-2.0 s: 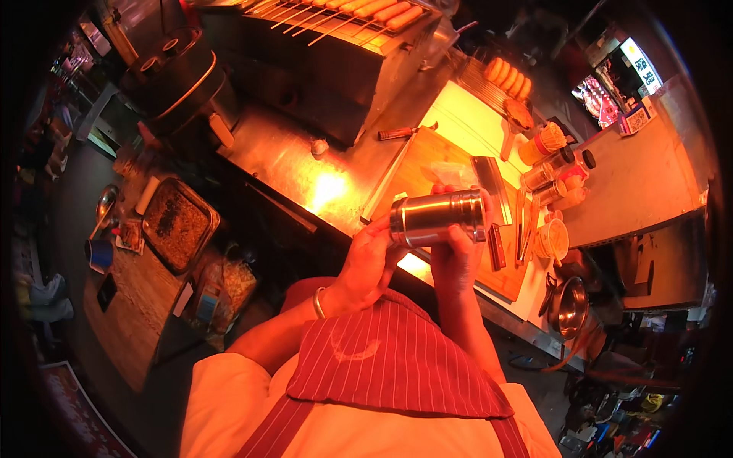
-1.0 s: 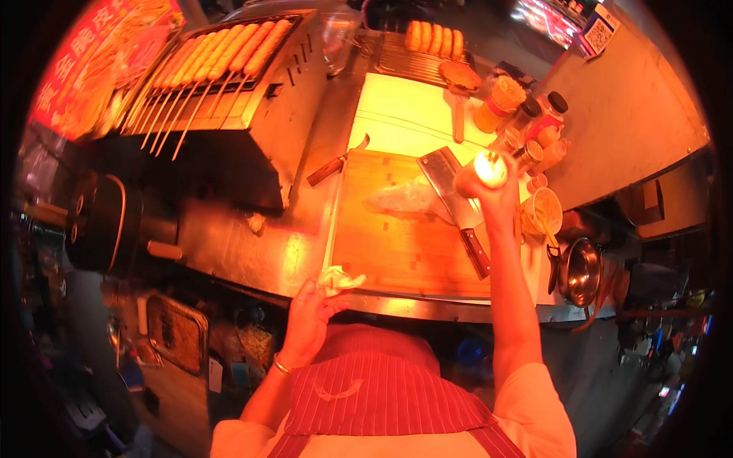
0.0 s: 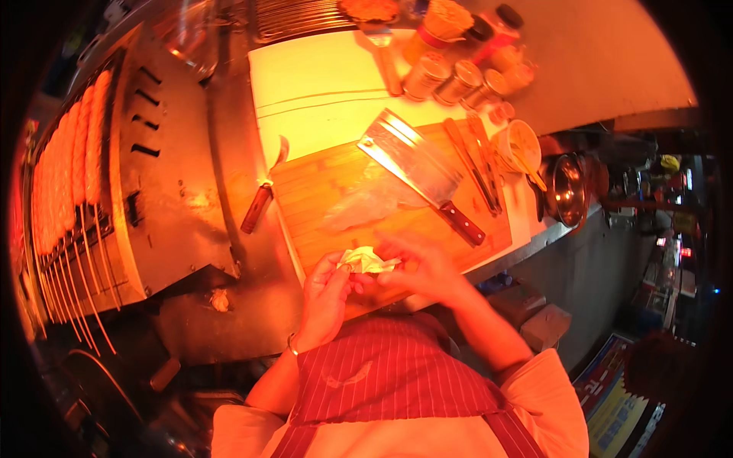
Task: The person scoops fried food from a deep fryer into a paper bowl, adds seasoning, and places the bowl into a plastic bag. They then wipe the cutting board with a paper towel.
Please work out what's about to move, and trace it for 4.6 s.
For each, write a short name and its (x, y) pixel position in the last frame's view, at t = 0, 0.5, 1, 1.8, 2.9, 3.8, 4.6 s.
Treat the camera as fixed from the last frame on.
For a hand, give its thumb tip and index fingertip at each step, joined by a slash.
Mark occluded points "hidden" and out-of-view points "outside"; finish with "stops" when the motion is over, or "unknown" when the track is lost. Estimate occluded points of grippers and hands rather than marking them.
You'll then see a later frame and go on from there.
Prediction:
crumpled paper towel: (366, 261) (452, 251) (437, 205) (489, 243) (459, 219) (398, 213) (405, 282)
left hand: (350, 267)/(358, 256) (387, 279)/(387, 261) (417, 219)/(426, 199) (422, 208)/(433, 184) (345, 236)/(341, 209) (305, 284)/(296, 264) (341, 301)/(331, 277)
right hand: (381, 270)/(379, 236) (455, 257)/(456, 250) (448, 213)/(444, 206) (493, 248)/(489, 240) (464, 229)/(460, 214) (409, 224)/(398, 213) (411, 293)/(394, 278)

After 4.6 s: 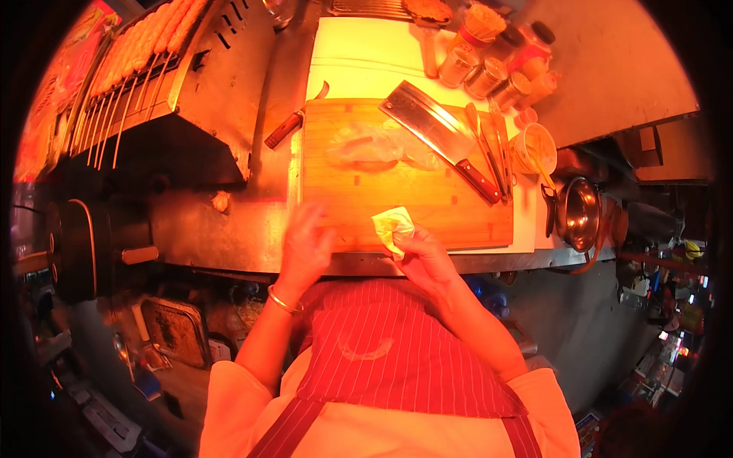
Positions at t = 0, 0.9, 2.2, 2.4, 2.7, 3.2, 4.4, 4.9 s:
crumpled paper towel: (393, 227) (390, 266) (414, 213) (300, 228) (482, 201) (304, 208) (416, 254) (310, 257)
left hand: (328, 229)/(326, 200) (390, 271)/(393, 271) (311, 255)/(319, 238) (304, 257)/(315, 242) (312, 261)/(320, 243) (307, 261)/(315, 243) (308, 261)/(319, 250) (257, 260)/(267, 249)
right hand: (396, 238)/(384, 221) (395, 283)/(392, 264) (416, 215)/(418, 215) (313, 229)/(314, 223) (471, 204)/(479, 206) (318, 204)/(321, 199) (415, 257)/(417, 256) (316, 262)/(315, 256)

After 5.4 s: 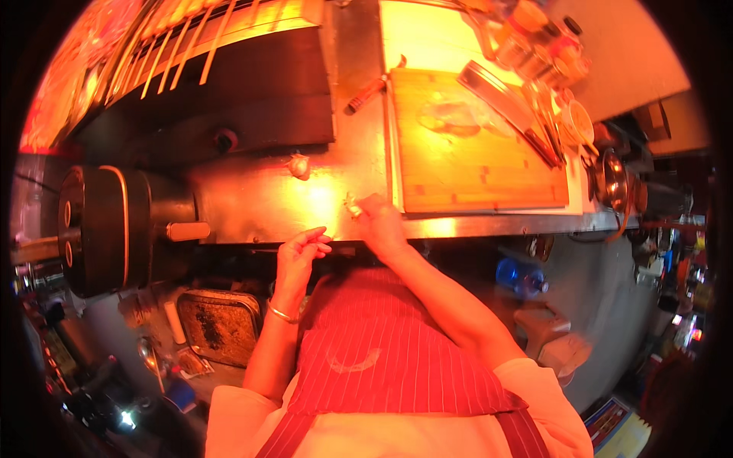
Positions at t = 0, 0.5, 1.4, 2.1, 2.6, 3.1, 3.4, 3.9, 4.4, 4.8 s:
crumpled paper towel: (353, 207) (384, 115) (360, 143) (337, 154) (309, 200) (347, 219) (383, 225) stops
left hand: (317, 244)/(323, 229) (301, 276)/(305, 260) (295, 259)/(298, 245) (297, 263)/(300, 249) (297, 269)/(299, 255) (301, 279)/(304, 265) (305, 268)/(309, 254) (312, 264)/(316, 251) (313, 267)/(318, 253) (316, 268)/(321, 253)
right hand: (363, 209)/(357, 201) (388, 119)/(386, 117) (364, 145)/(355, 138) (346, 168)/(331, 159) (324, 199)/(306, 198) (362, 218)/(350, 222) (393, 219)/(385, 220) (404, 225)/(387, 221) (400, 231)/(394, 218) (393, 230)/(391, 219)

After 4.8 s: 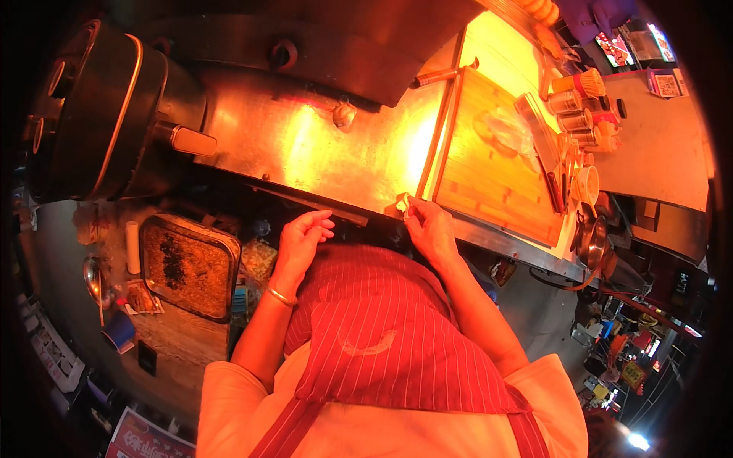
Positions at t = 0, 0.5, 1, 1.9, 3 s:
crumpled paper towel: (403, 204) (394, 209) (384, 209) (499, 246) hidden
left hand: (319, 227)/(329, 212) (317, 226)/(326, 212) (325, 224)/(334, 210) (355, 216)/(361, 206) (513, 281)/(512, 280)
right hand: (409, 213)/(409, 201) (403, 218)/(404, 201) (395, 211)/(394, 208) (508, 247)/(499, 238) (521, 296)/(509, 300)

